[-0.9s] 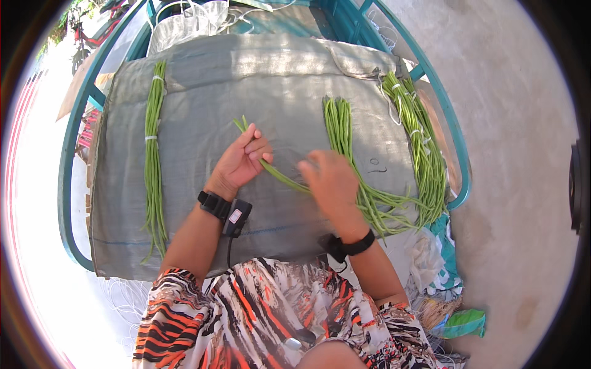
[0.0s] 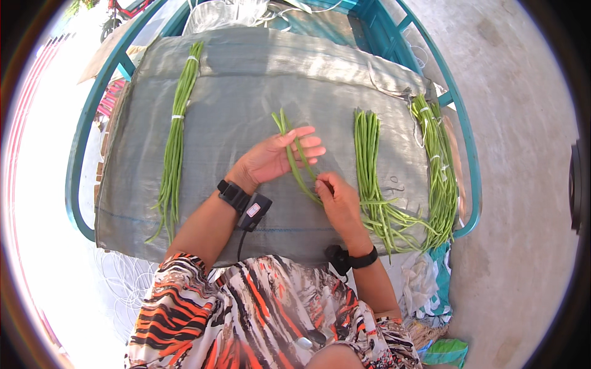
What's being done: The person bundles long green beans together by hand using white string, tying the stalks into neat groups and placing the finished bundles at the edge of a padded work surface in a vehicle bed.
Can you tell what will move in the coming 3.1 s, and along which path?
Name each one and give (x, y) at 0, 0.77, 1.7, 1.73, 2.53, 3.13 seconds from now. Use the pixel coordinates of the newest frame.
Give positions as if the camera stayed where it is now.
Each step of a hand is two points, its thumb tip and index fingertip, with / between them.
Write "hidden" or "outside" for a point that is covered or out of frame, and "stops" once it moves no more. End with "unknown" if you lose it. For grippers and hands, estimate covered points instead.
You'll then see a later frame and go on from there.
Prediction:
single long green bean: hidden hidden (383, 172) (383, 170) (324, 163) hidden
left hand: (294, 130)/(314, 131) (288, 125)/(293, 137) (292, 124)/(294, 137) stops
right hand: (320, 184)/(320, 182) (348, 194)/(350, 192) (388, 158)/(386, 159) (388, 156)/(386, 156) (327, 173)/(329, 170) (308, 185)/(311, 182)

